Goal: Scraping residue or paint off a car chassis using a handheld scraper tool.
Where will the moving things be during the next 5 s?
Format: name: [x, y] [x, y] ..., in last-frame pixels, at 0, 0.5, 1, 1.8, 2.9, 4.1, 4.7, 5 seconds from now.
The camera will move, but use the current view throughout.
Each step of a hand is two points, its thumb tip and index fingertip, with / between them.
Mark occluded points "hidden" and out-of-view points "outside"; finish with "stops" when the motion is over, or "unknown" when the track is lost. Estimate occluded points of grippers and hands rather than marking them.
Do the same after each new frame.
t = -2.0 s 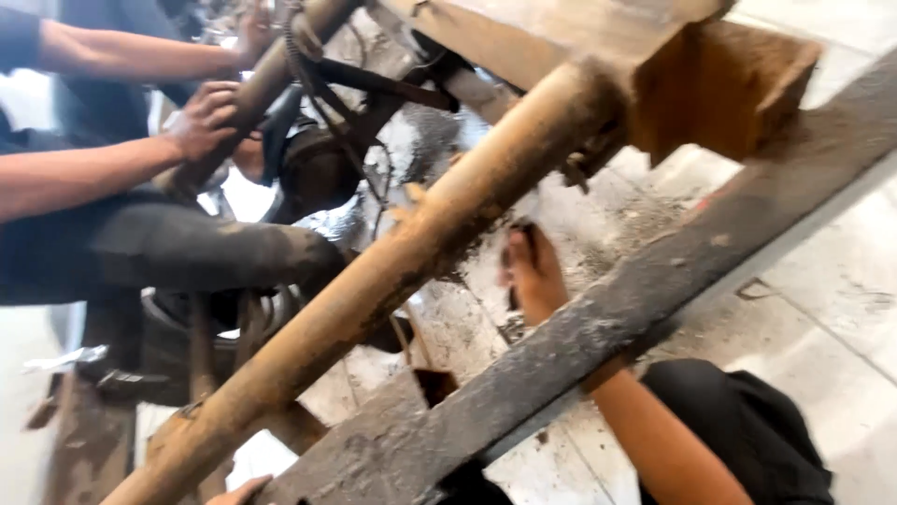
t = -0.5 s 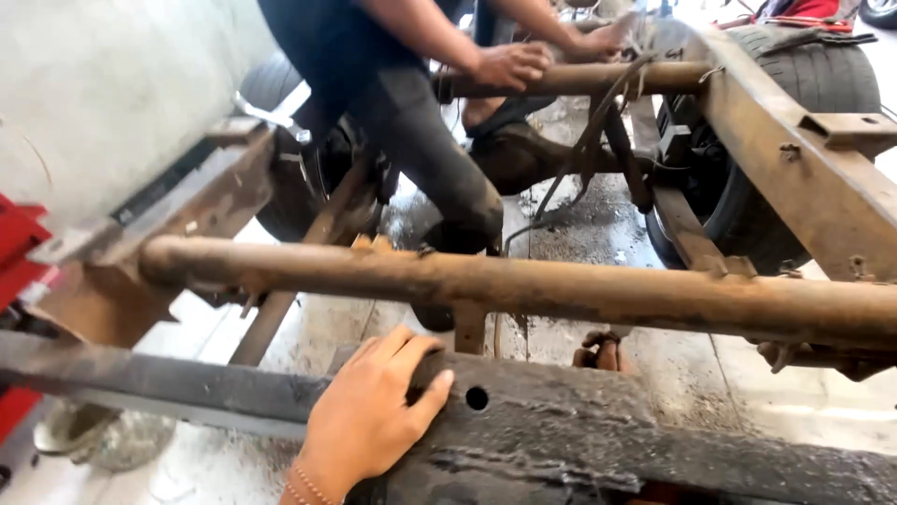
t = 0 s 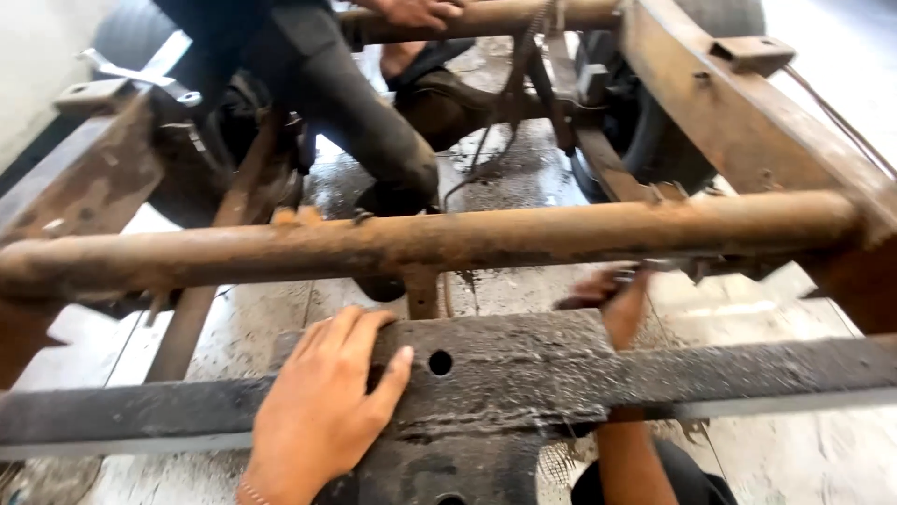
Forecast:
metal scraper with dark handle: [589, 295] [525, 295] [526, 283] [625, 309] [630, 336] [639, 274] [633, 284] [610, 282]
left hand: [406, 353]/[386, 311] [411, 347]/[392, 307] [392, 350]/[381, 314] [411, 339]/[389, 304] [413, 356]/[391, 303] [435, 310]/[392, 299] [425, 239]/[378, 214] [431, 241]/[387, 214]
right hand: [655, 276]/[611, 276] [542, 279]/[527, 273] [574, 264]/[557, 258] [629, 320]/[626, 310] [648, 367]/[638, 331] [688, 283]/[664, 275] [677, 287]/[665, 288] [664, 283]/[643, 277]

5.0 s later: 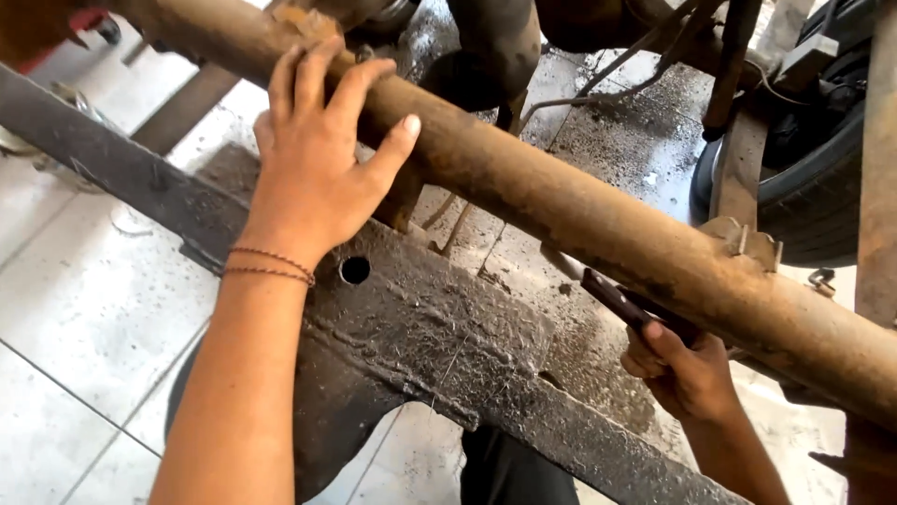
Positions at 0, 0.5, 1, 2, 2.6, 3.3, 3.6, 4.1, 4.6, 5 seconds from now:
metal scraper with dark handle: [605, 292] [628, 300] [620, 312] [504, 220] [529, 237] [528, 242] [519, 238] [602, 474] outside hidden
left hand: [411, 130]/[384, 70] [418, 130]/[390, 69] [417, 130]/[387, 67] [402, 154]/[374, 77] [414, 154]/[391, 77] [415, 152]/[388, 69] [415, 154]/[391, 72] [414, 144]/[386, 38] outside/[379, 384] outside
right hand: [658, 329]/[644, 309] [685, 330]/[654, 303] [669, 340]/[628, 314] [546, 262]/[539, 249] [547, 276]/[544, 245] [532, 278]/[536, 244] [543, 283]/[538, 244] [526, 352]/[521, 336] outside unknown

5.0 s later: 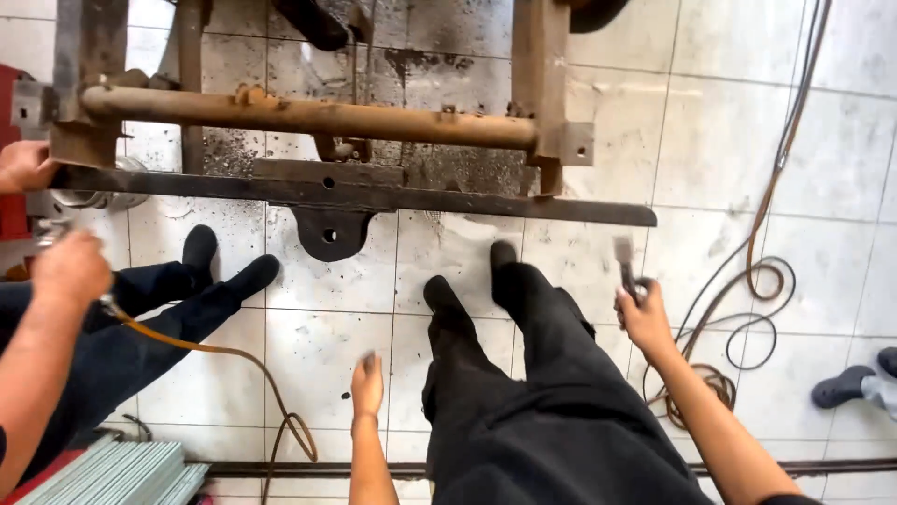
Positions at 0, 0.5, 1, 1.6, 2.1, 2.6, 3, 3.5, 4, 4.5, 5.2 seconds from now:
metal scraper with dark handle: [628, 272] [619, 239] [646, 230] [623, 300] [607, 256] [596, 209] [600, 140] [579, 69] [566, 79] [565, 56] [566, 16]
left hand: [376, 357]/[372, 354] [438, 443]/[433, 440] [469, 403]/[461, 398] [443, 446]/[439, 438] [453, 490]/[446, 480] [452, 455]/[447, 443] [488, 437]/[482, 428] [506, 477]/[497, 469] [377, 299]/[376, 298] [362, 251]/[366, 253] [362, 241]/[366, 243]
right hand: [616, 292]/[625, 287] [627, 249]/[621, 248] [661, 239]/[652, 252] [623, 313]/[630, 310] [611, 283]/[607, 285] [606, 232]/[601, 216] [611, 168]/[603, 138] [584, 102]/[581, 72] [566, 103]/[571, 68] [561, 91]/[565, 59] [562, 25]/[569, 14]

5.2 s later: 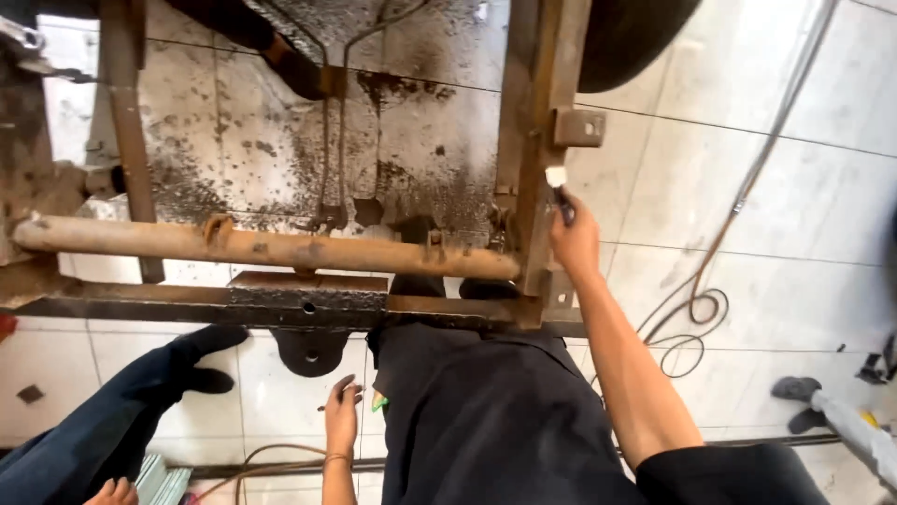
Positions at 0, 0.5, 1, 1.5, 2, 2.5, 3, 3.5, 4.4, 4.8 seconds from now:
metal scraper with dark handle: [561, 194] [562, 186] [575, 173] [576, 168] [580, 157] [564, 204] [570, 179] [555, 215] [565, 222] [562, 220]
left hand: [349, 387]/[352, 377] [339, 385]/[340, 376] [356, 378]/[358, 372] [361, 380]/[363, 374] [361, 380]/[363, 371] [357, 365]/[358, 355] [339, 377]/[340, 368] [336, 365]/[338, 357] [324, 390]/[327, 382] [326, 361]/[329, 352]
right hand: [556, 205]/[564, 189] [553, 199]/[567, 182] [572, 188]/[579, 168] [575, 179]/[580, 165] [581, 158]/[587, 169] [563, 221]/[568, 194] [564, 193]/[569, 175] [553, 231]/[560, 202] [562, 232]/[569, 205] [564, 232]/[567, 204]

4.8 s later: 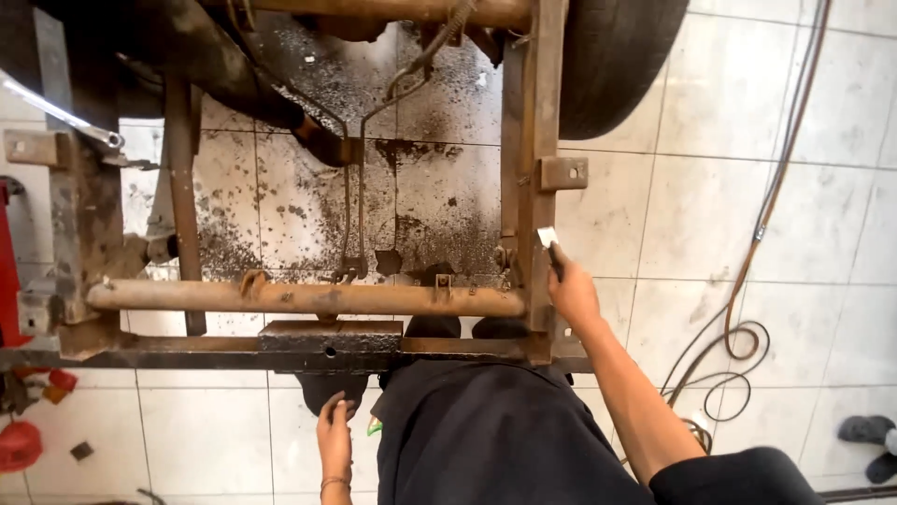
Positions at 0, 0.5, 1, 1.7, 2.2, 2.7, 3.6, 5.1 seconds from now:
metal scraper with dark handle: [551, 251] [551, 245] [503, 317] [463, 311] [492, 316] [529, 353] [536, 324] [440, 303]
left hand: [345, 399]/[348, 391] [353, 380]/[351, 374] [352, 279]/[345, 309] [345, 278]/[343, 309] [378, 427]/[382, 424] [386, 426]/[387, 414] [384, 430]/[391, 414] [266, 299]/[278, 304]
right hand: [553, 262]/[554, 237] [550, 256]/[552, 232] [508, 331]/[516, 313] [470, 325]/[471, 314] [502, 335]/[503, 317] [536, 376]/[539, 356] [536, 349]/[545, 328] [454, 320]/[448, 299]

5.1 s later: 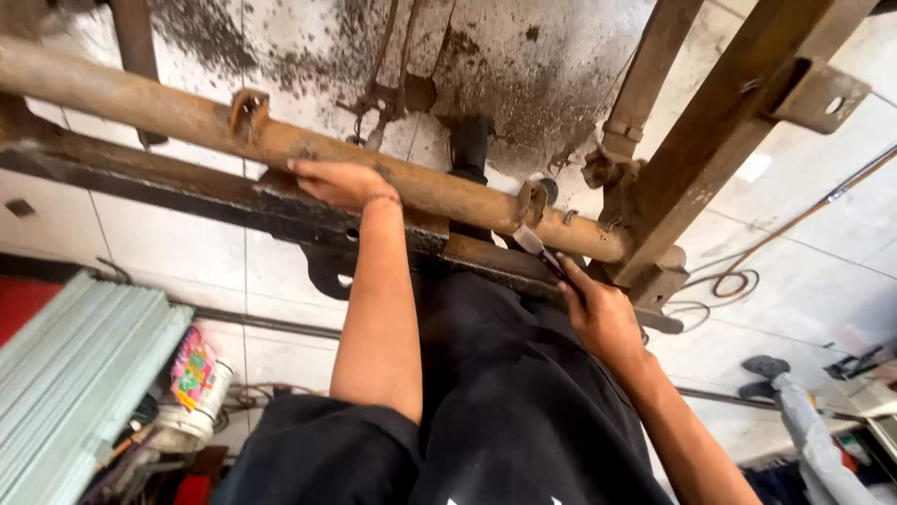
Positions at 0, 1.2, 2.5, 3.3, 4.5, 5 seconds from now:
metal scraper with dark handle: [545, 255] [546, 263] [510, 185] [502, 144] [441, 129] [523, 157]
right hand: [560, 288]/[559, 254] [552, 278]/[555, 254] [535, 210]/[517, 177] [525, 161]/[503, 150] [475, 133]/[451, 123] [549, 168]/[526, 154]

